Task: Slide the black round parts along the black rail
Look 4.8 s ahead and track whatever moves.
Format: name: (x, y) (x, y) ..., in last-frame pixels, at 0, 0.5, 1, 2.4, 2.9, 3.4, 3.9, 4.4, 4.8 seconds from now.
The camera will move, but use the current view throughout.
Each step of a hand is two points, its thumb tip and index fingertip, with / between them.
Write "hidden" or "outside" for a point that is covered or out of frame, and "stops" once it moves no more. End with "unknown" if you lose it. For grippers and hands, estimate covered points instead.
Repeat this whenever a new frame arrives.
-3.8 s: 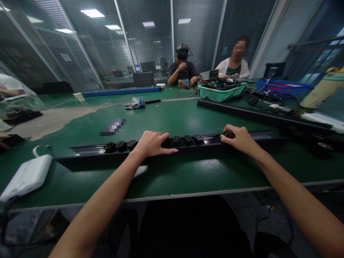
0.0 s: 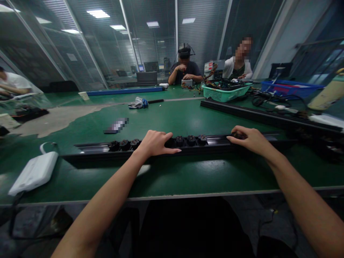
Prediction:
right hand: (228, 138)/(232, 137) (229, 137)/(232, 137) (231, 137)/(235, 137) (233, 137)/(236, 136) (234, 137)/(237, 136) stops

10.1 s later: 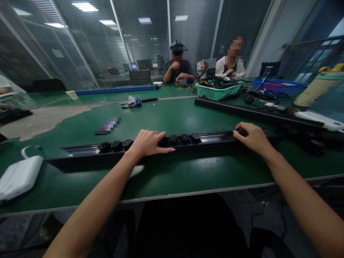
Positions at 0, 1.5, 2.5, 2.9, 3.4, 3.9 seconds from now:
right hand: (234, 133)/(236, 133) (235, 132)/(243, 134) (237, 131)/(245, 133) stops

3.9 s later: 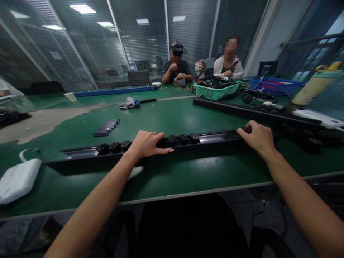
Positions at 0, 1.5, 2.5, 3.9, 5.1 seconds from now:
black round part: (248, 130) (252, 129) (254, 129) (257, 128) (260, 131)
right hand: (238, 130)/(246, 131) (243, 129)/(250, 131) (246, 128)/(252, 130) (249, 128)/(255, 130) (249, 131)/(254, 130)

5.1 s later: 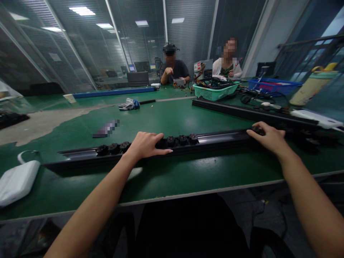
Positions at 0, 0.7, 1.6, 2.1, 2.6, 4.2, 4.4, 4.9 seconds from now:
black round part: (259, 131) (261, 130) (267, 129) (272, 129) (277, 129) hidden hidden hidden
right hand: (248, 131)/(252, 130) (251, 130)/(257, 129) (256, 129)/(263, 128) (261, 129)/(269, 127) (265, 129)/(273, 126) unknown

